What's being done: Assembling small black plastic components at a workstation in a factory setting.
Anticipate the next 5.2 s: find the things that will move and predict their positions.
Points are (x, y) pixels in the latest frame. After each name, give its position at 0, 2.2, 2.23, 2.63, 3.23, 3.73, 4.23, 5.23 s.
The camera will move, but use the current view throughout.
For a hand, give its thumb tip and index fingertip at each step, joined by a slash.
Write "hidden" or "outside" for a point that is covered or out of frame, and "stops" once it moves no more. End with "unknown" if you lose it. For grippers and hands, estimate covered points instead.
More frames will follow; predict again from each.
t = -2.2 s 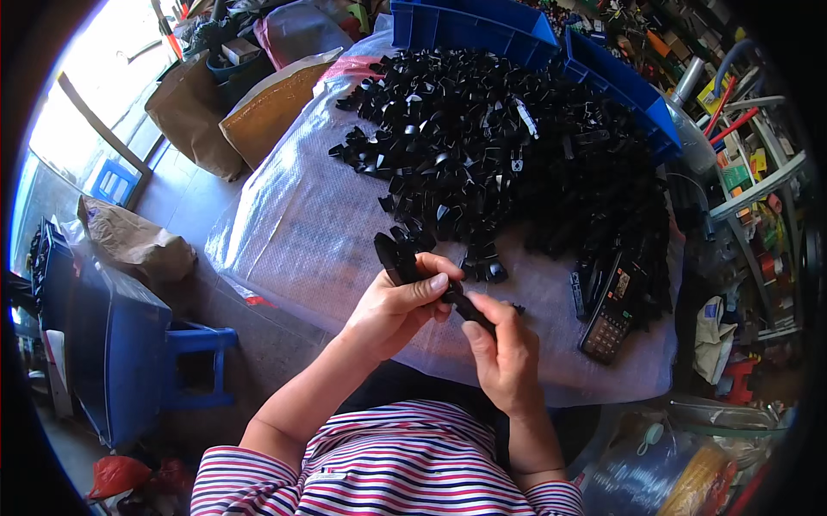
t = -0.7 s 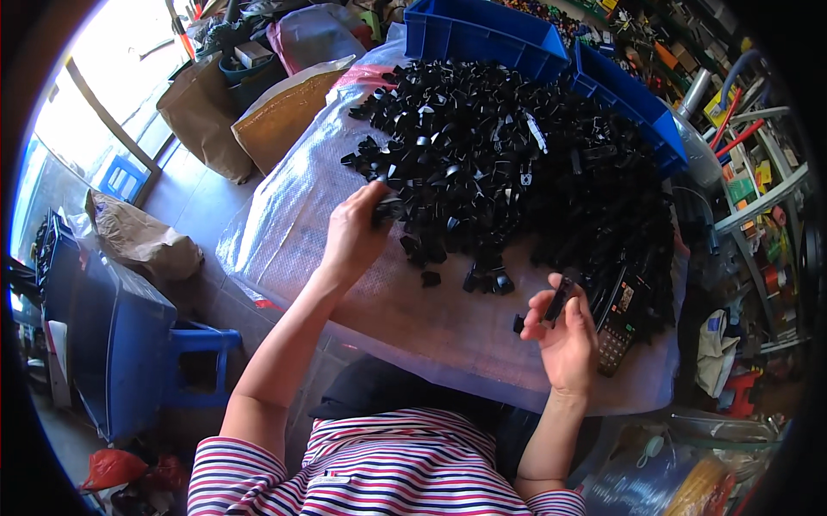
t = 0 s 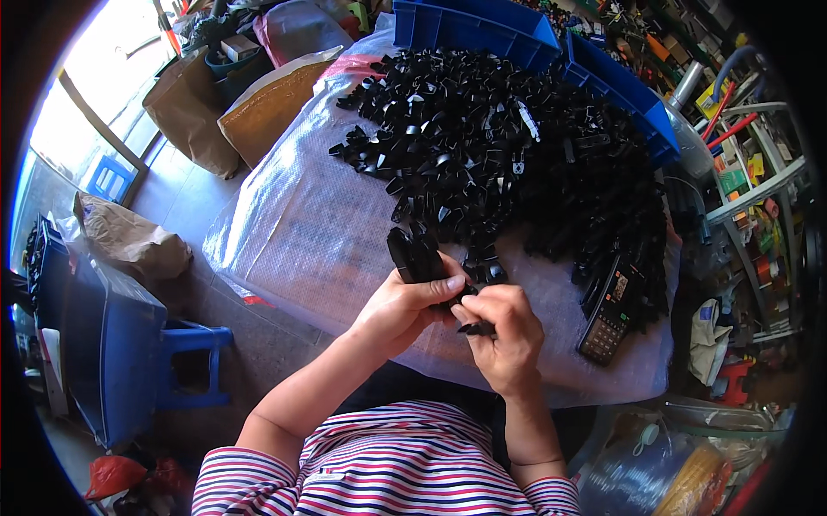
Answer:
long black plastic clip: hidden hidden hidden (445, 184) (505, 305) (485, 304) (362, 232) (413, 262)
left hand: (458, 275)/(459, 274) (381, 201)/(378, 196) (381, 213)/(377, 209) (405, 230)/(403, 218) (456, 258)/(459, 263) (468, 284)/(468, 280) (351, 201)/(375, 198) (450, 278)/(452, 255)
right hand: (461, 313)/(477, 298) (463, 229)/(440, 211) (443, 223)/(419, 208) (442, 187)/(438, 169) (501, 311)/(509, 290) (487, 309)/(487, 305) (549, 254)/(538, 234) (484, 293)/(501, 264)

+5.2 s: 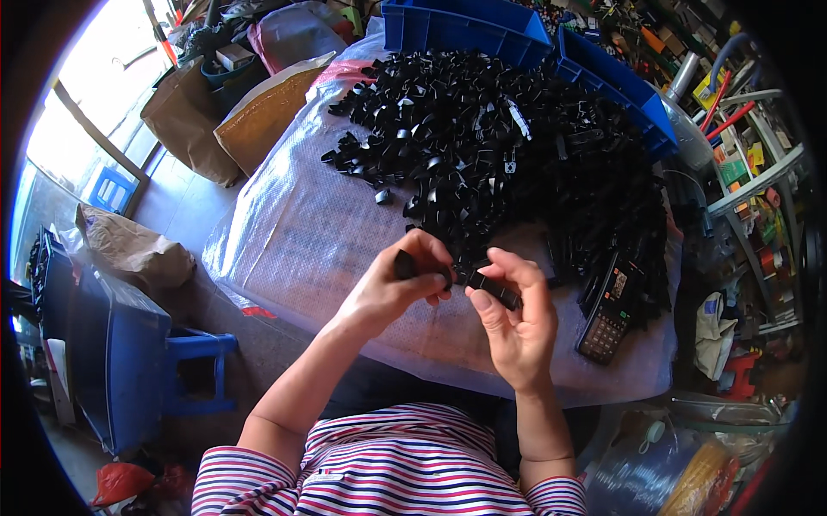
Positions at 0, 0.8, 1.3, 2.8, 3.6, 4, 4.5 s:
long black plastic clip: (406, 266) (412, 275) (413, 278) (388, 314) (389, 273) (398, 281) (391, 294)
long black plastic clip: (495, 289) (462, 308) (497, 316) (450, 316) (471, 314) (461, 318) (423, 277)
left hand: (443, 281)/(445, 258) (452, 272)/(462, 267) (461, 281)/(468, 275) (434, 297)/(432, 291) (429, 269)/(450, 271) (443, 283)/(455, 286) (432, 287)/(450, 283)
right hand: (476, 296)/(492, 266) (456, 312)/(465, 291) (490, 320)/(501, 303) (457, 327)/(447, 314) (468, 322)/(470, 300) (472, 325)/(469, 320) (429, 303)/(442, 301)

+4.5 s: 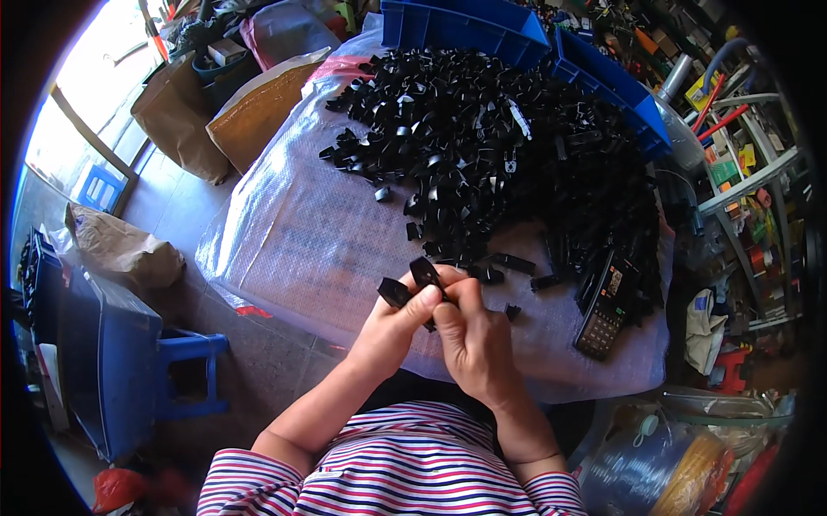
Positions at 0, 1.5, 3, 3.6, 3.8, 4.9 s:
long black plastic clip: (395, 294) (393, 280) (399, 252) (385, 281) (401, 285) (410, 308)
long black plastic clip: (428, 277) (407, 276) (411, 251) (396, 277) (413, 280) (427, 309)
long black plastic clip: hidden (477, 310) (428, 245) (406, 274) (427, 277) (444, 306)
long black plastic clip: hidden hidden (451, 280) (487, 406) (536, 347) (486, 328)
left hand: (438, 287)/(454, 283) (451, 276)/(446, 272) (438, 268)/(435, 249) (421, 280)/(420, 268) (438, 288)/(441, 276) (473, 325)/(477, 308)
right hand: (435, 303)/(446, 301) (477, 316)/(477, 303) (440, 285)/(447, 256) (473, 407)/(469, 396) (516, 343)/(524, 328) (470, 330)/(465, 327)

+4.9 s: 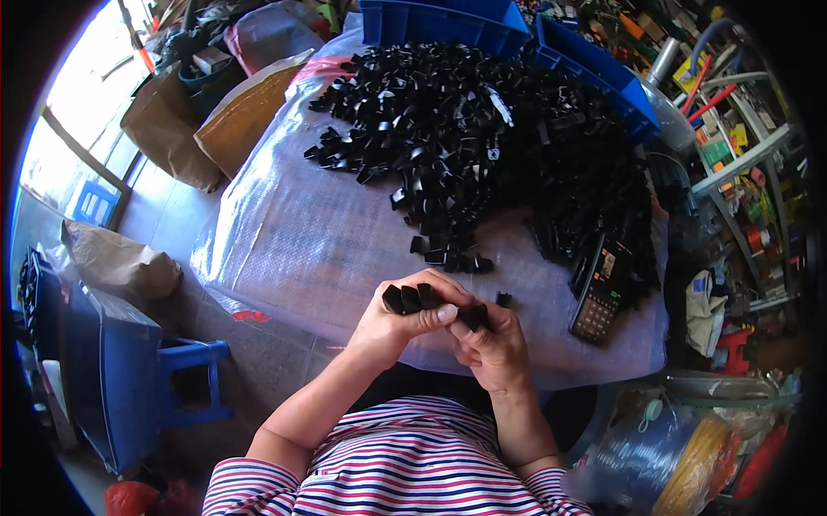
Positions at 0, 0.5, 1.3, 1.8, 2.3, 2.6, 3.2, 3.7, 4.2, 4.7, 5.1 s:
long black plastic clip: (394, 299) (366, 267) (376, 277) (376, 294) (435, 281) hidden hidden hidden hidden hidden hidden
long black plastic clip: (411, 299) (378, 263) (388, 273) (388, 287) (448, 276) hidden hidden hidden hidden hidden hidden
long black plastic clip: (428, 295) (389, 253) (398, 264) (398, 277) (458, 270) hidden hidden hidden hidden hidden hidden
long black plastic clip: (473, 316) (476, 297) (459, 306) (442, 283) (467, 275) hidden hidden hidden hidden hidden hidden
long black plastic clip: hidden hidden hidden hidden hidden hidden hidden (535, 313) (486, 317) (470, 296) (455, 308)
left hand: (458, 313)/(462, 296) (415, 261)/(416, 260) (429, 274)/(427, 272) (419, 284)/(420, 267) (464, 299)/(471, 272) (409, 227)/(405, 192) (399, 213)/(400, 177) (388, 273)/(384, 256) (382, 254)/(375, 252) (437, 320)/(433, 311) (431, 276)/(447, 279)
right hand: (457, 318)/(452, 316) (464, 306)/(457, 285) (461, 311)/(459, 300) (437, 296)/(441, 277) (431, 320)/(480, 255) (610, 90)/(594, 94) (524, 239)/(528, 225) (533, 308)/(536, 292) (496, 317)/(497, 301) (460, 304)/(451, 274) (429, 312)/(451, 283)

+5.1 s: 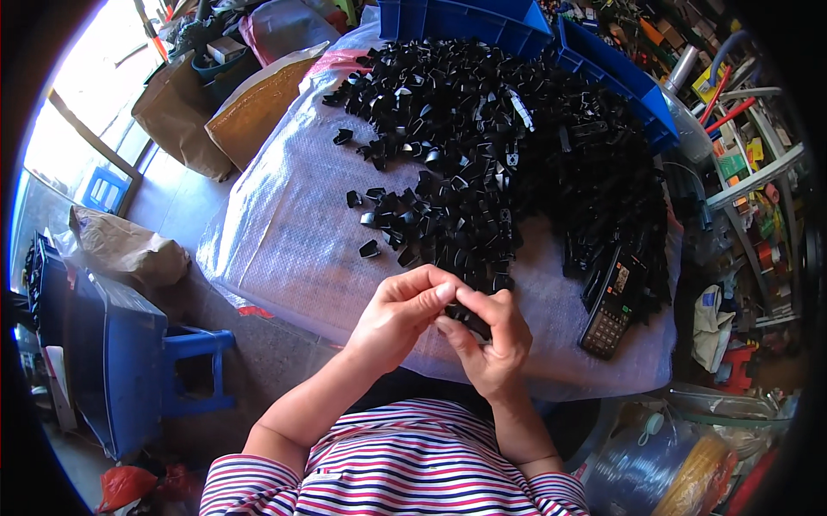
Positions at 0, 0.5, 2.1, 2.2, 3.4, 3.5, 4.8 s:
long black plastic clip: (468, 319) (474, 314) (411, 273) (409, 272) (322, 198) (326, 192) (404, 289)
left hand: (445, 285)/(461, 288) (443, 273)/(456, 276) (442, 285)/(454, 277) (442, 286)/(454, 278) (353, 206)/(346, 197) (349, 197)/(343, 189) (457, 291)/(459, 279)
right hand: (441, 321)/(465, 293) (472, 324)/(476, 309) (464, 317)/(481, 285) (472, 318)/(490, 286) (522, 235)/(532, 221) (523, 237)/(532, 222) (468, 302)/(464, 301)

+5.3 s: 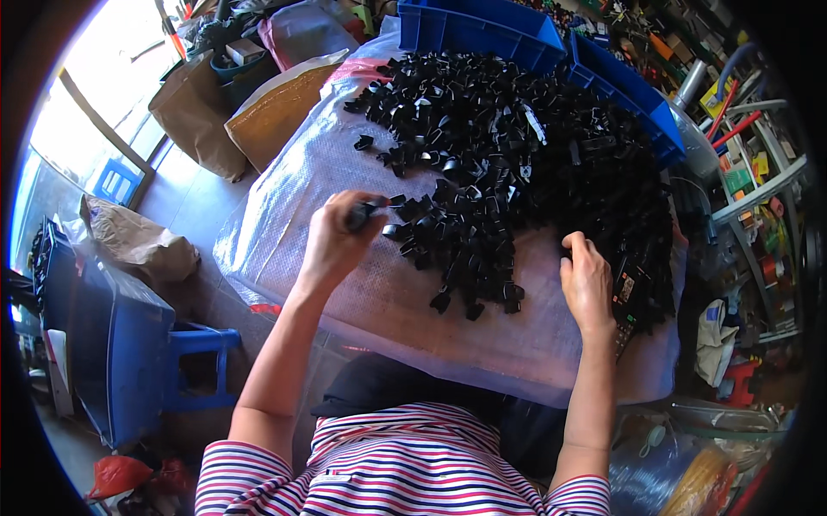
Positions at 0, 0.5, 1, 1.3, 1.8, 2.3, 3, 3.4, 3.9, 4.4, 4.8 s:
long black plastic clip: (355, 218) (364, 233) (380, 252) (417, 262) (421, 261) (425, 295) (472, 288) (602, 140) hidden hidden hidden
long black plastic clip: hidden (558, 278) (520, 291) (481, 313) (523, 314) (490, 313) (486, 313) (606, 149) hidden hidden hidden
long black plastic clip: hidden hidden hidden hidden hidden hidden hidden hidden hidden (504, 286) (469, 303)
left hand: (383, 227)/(382, 210) (386, 233)/(381, 215) (389, 265)/(401, 241) (455, 289)/(462, 279) (470, 272)/(469, 266) (472, 287)/(468, 281) (491, 291)/(501, 279) (456, 216)/(457, 190) (379, 203)/(384, 198) (441, 270)/(447, 267) (465, 290)/(469, 286)
right hand: (568, 257)/(572, 240) (559, 284)/(570, 272) (514, 297)/(517, 275) (456, 324)/(478, 286) (511, 322)/(515, 303) (491, 319)/(491, 310) (461, 331)/(514, 269) (622, 142)/(605, 150) (589, 225)/(580, 214) (501, 298)/(516, 265) (463, 317)/(480, 287)

